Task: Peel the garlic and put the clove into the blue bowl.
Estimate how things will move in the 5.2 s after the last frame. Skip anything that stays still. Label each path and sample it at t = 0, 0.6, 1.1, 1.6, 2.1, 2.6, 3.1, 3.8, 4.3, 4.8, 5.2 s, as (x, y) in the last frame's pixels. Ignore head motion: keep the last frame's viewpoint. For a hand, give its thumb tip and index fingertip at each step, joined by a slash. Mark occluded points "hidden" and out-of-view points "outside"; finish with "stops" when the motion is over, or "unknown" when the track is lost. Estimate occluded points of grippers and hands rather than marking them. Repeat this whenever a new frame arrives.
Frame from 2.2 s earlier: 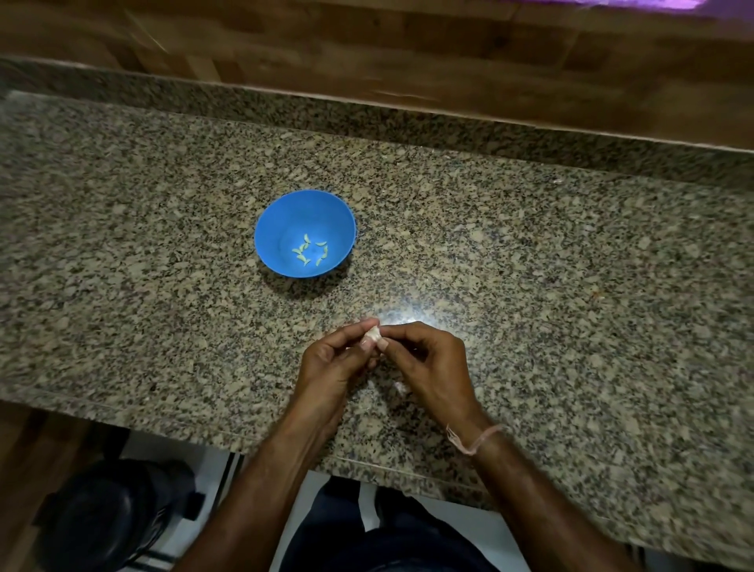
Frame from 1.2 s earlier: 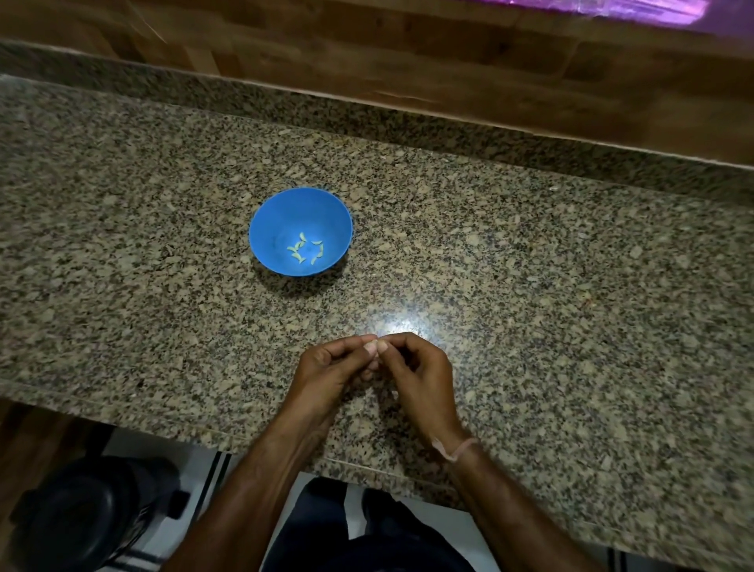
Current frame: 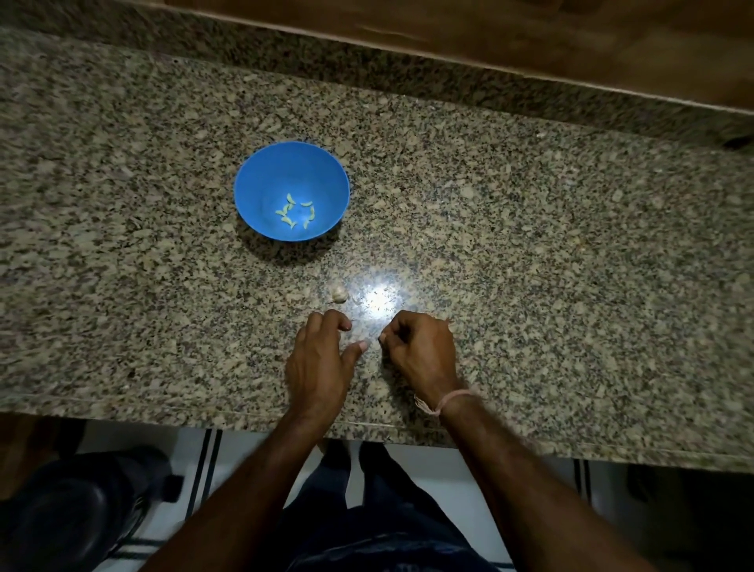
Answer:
small garlic clove: (383, 339) (381, 329) (391, 320) (397, 315) (399, 318) (395, 327) (397, 328) (393, 329) (389, 335) (375, 339) (359, 335)
left hand: (364, 342)/(349, 329) (378, 325)/(380, 334) (387, 321)/(389, 316) (392, 320)/(393, 314) (397, 319)/(398, 315) (391, 321)/(395, 335) (391, 319)/(395, 339) (387, 318)/(389, 338) (382, 334)/(387, 344) (370, 338)/(379, 357) (356, 331)/(356, 355)
right hand: (388, 336)/(389, 344) (385, 329)/(384, 330) (397, 320)/(394, 316) (404, 315)/(402, 311) (406, 314)/(403, 312) (399, 329)/(397, 331) (398, 326)/(401, 341) (393, 330)/(396, 347) (396, 333)/(399, 349) (383, 335)/(390, 354) (368, 331)/(372, 353)

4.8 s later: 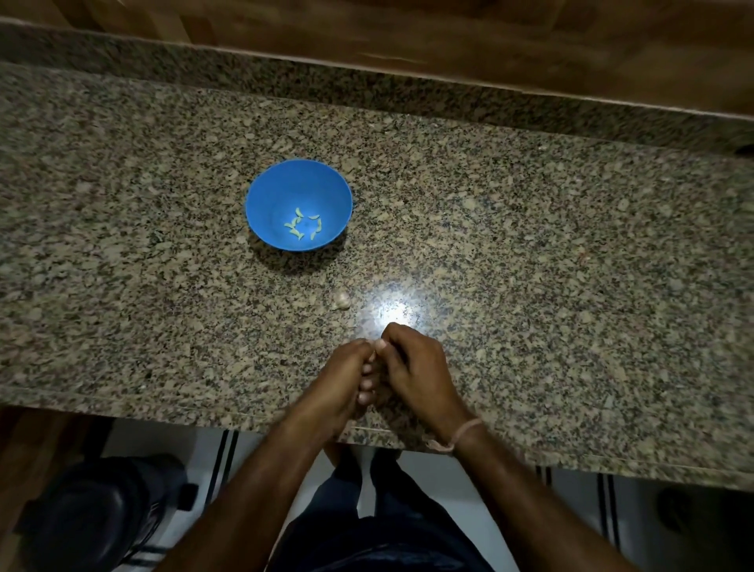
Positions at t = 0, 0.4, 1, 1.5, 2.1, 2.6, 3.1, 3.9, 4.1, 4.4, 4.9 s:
small garlic clove: (375, 344) (359, 339) (357, 334) (364, 330) (368, 333) (370, 337) stops
left hand: (370, 343)/(378, 362) (357, 336)/(356, 359) (351, 322)/(353, 336) (359, 321)/(366, 335) (363, 320)/(366, 344) (360, 327)/(354, 349) (371, 327)/(372, 352) (365, 332)/(364, 344) (367, 335)/(364, 350) (369, 335)/(367, 349) (365, 346)/(373, 349)
right hand: (383, 340)/(389, 359) (368, 336)/(372, 358) (363, 329)/(360, 342) (371, 328)/(372, 334) (375, 335)/(371, 328) (376, 336)/(378, 349) (381, 337)/(382, 349) (378, 341)/(374, 351) (379, 336)/(380, 348) (380, 337)/(379, 345) (379, 338)/(375, 343)

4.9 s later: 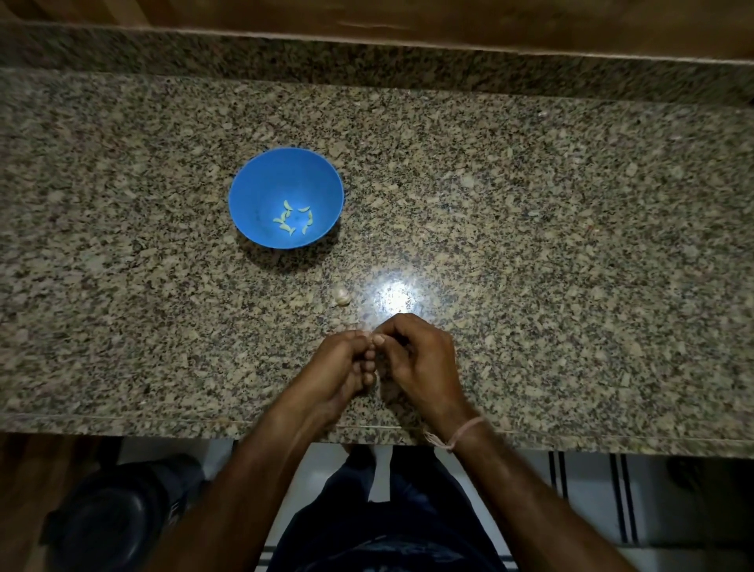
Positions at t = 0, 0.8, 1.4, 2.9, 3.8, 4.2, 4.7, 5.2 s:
small garlic clove: (372, 337) (380, 328) (382, 325) (384, 323) (387, 326) (386, 322) (389, 321) (386, 327)
left hand: (369, 343)/(377, 346) (371, 327)/(374, 328) (373, 330)/(378, 328) (377, 320)/(384, 323) (382, 323)/(383, 322) (380, 320)/(389, 330) (381, 313)/(388, 329) (379, 322)/(391, 336)
right hand: (383, 334)/(379, 340) (386, 325)/(384, 325) (391, 326)/(387, 324) (391, 323)/(386, 321) (390, 326)/(388, 326) (393, 320)/(390, 324) (397, 323)/(396, 322) (409, 337)/(396, 332)

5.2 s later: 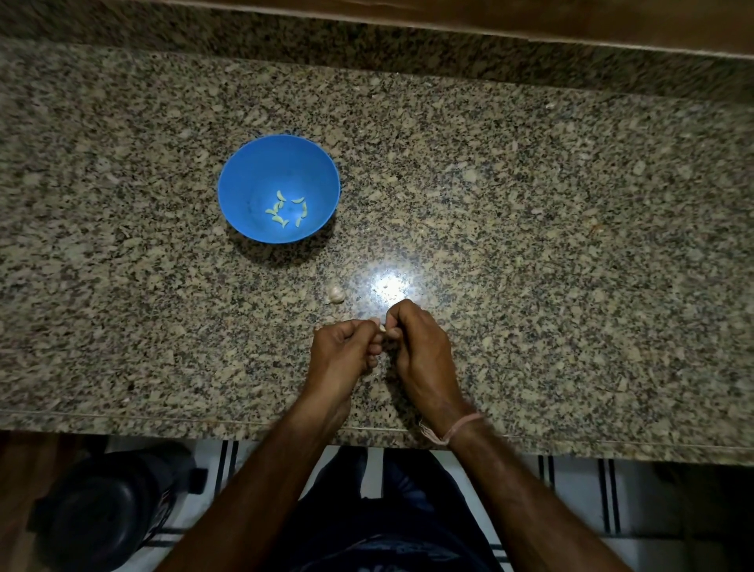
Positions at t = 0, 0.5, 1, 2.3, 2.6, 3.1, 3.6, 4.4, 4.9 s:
left hand: (375, 323)/(387, 337) (380, 324)/(387, 335) (375, 313)/(384, 327) (373, 320)/(377, 319) (370, 323)/(376, 323) (367, 325)/(372, 327) (369, 321)/(373, 326) (375, 320)/(384, 328) (372, 327)/(374, 323)
right hand: (405, 339)/(391, 333) (407, 344)/(393, 333) (389, 322)/(387, 324) (380, 322)/(384, 318) (380, 325)/(382, 321) (405, 333)/(388, 315) (382, 324)/(381, 320) stops

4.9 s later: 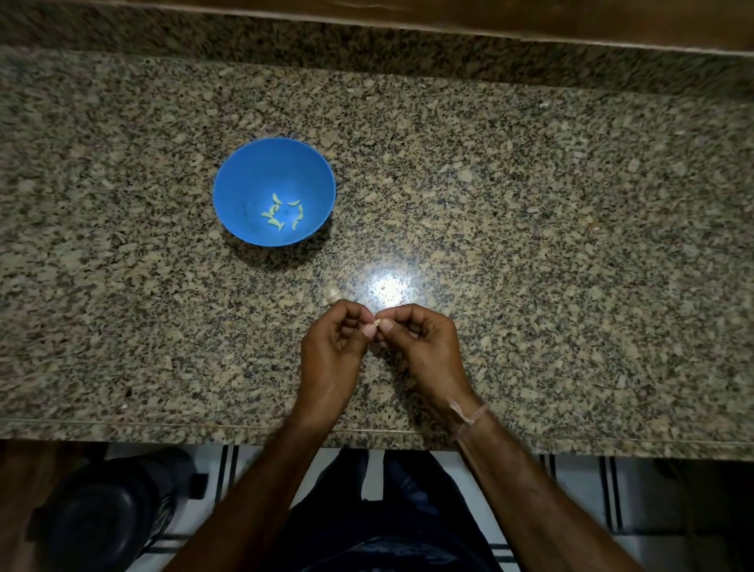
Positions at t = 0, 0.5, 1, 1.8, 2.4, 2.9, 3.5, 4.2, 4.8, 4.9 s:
papery garlic skin scraps: hidden hidden hidden hidden (369, 330) (353, 332) (288, 340) (367, 333) (330, 355) (331, 358)
left hand: (369, 328)/(372, 325) (365, 327)/(371, 324) (365, 326)/(370, 326) (371, 324)/(376, 321) (372, 321)/(364, 334) (350, 327)/(357, 331) (291, 338)/(292, 323) (360, 328)/(366, 336) (331, 350)/(334, 353) (331, 353)/(334, 355)
right hand: (383, 325)/(380, 321) (377, 328)/(375, 324) (380, 326)/(378, 320) (384, 328)/(383, 321) (391, 325)/(390, 322) (389, 329)/(388, 325) (397, 339)/(392, 317) (420, 344)/(408, 318) (363, 341)/(342, 323) (364, 339)/(346, 328)

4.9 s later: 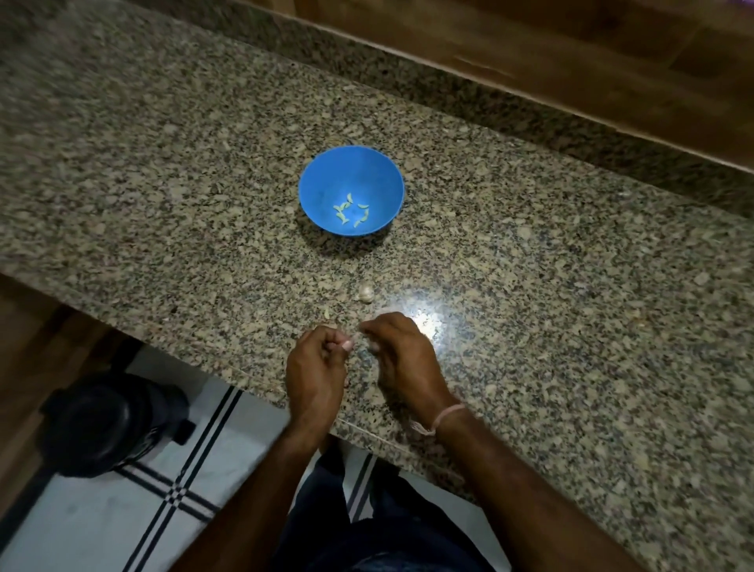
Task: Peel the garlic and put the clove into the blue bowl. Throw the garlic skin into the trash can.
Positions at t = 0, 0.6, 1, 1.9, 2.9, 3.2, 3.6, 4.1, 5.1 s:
papery garlic skin scraps: (344, 344) (334, 346) (327, 349) outside outside hidden hidden hidden hidden
left hand: (346, 341)/(347, 343) (335, 343)/(335, 345) (329, 346)/(328, 349) outside (2, 476)/outside (57, 452)/(57, 455) (43, 438)/(44, 438) outside/(11, 428) (128, 413)/(129, 379)
right hand: (379, 340)/(367, 324) (365, 344)/(357, 333) (370, 347)/(365, 340) (11, 489)/outside (43, 438)/(32, 442) (100, 418)/(84, 424) (92, 410)/(83, 417) outside (176, 404)/(186, 384)

